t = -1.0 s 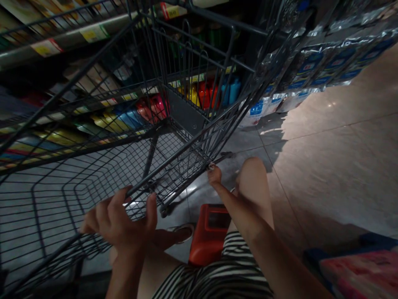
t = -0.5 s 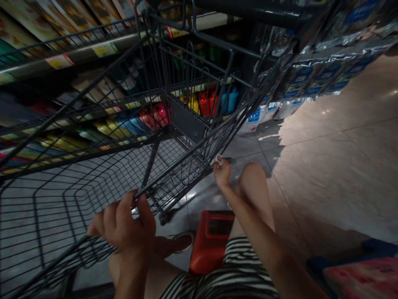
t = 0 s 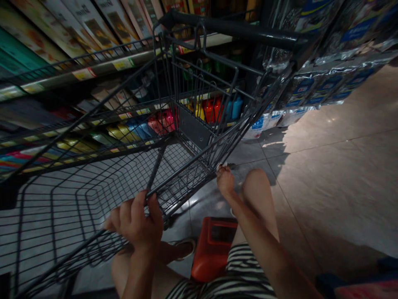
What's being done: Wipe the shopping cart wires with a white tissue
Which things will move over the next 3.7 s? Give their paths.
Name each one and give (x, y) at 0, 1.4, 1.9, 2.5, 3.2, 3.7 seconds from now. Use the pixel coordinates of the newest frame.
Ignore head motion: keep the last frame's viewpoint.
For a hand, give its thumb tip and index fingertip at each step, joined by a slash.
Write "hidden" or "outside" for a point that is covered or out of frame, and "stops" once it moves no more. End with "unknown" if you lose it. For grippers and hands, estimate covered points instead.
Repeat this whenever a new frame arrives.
white tissue: hidden (230, 169) (226, 163) (232, 164) (223, 164) (220, 175)

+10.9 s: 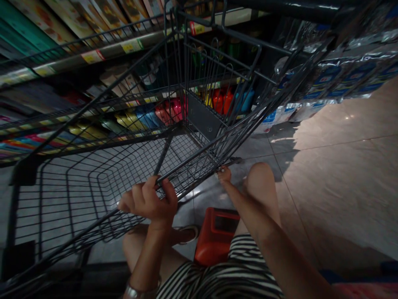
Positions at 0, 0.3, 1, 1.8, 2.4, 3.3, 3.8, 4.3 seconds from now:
white tissue: hidden (221, 177) (212, 187) (209, 187) (204, 184) (205, 184) (206, 184) (199, 188)
left hand: (163, 180)/(157, 179) (166, 180)/(160, 176) (136, 205)/(124, 189) (118, 219)/(115, 210) (126, 215)/(117, 211) stops

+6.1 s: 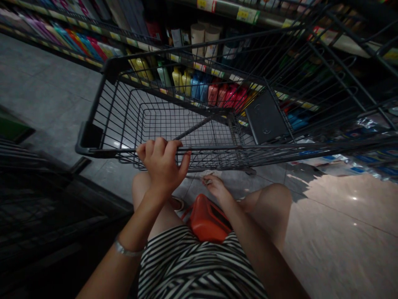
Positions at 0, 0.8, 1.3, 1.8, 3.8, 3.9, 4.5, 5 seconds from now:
white tissue: (207, 178) (210, 176) (204, 175) (197, 173) (387, 148) (357, 153) (325, 158) (336, 153)
left hand: (188, 151)/(181, 148) (181, 153)/(179, 144) (157, 153)/(149, 147) (154, 151)/(147, 147) unknown

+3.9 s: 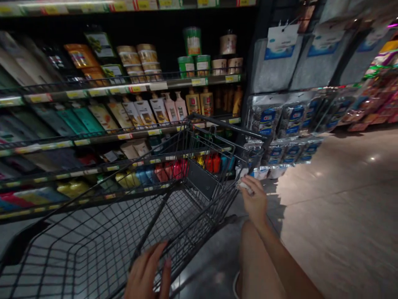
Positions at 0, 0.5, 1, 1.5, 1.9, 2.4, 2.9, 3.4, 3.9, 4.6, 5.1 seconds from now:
white tissue: (244, 184) (235, 197) (238, 189) (220, 209) (232, 199) (233, 195) (228, 200) (223, 212) (215, 210) (190, 237) (211, 225)
right hand: (242, 186)/(238, 181) (233, 204)/(231, 199) (238, 191)/(234, 186) (220, 214)/(218, 209) (229, 199)/(234, 194) (233, 199)/(235, 189) (227, 203)/(225, 193) (228, 219)/(223, 207) (213, 216)/(213, 203) (193, 247)/(185, 233) (215, 230)/(208, 222)

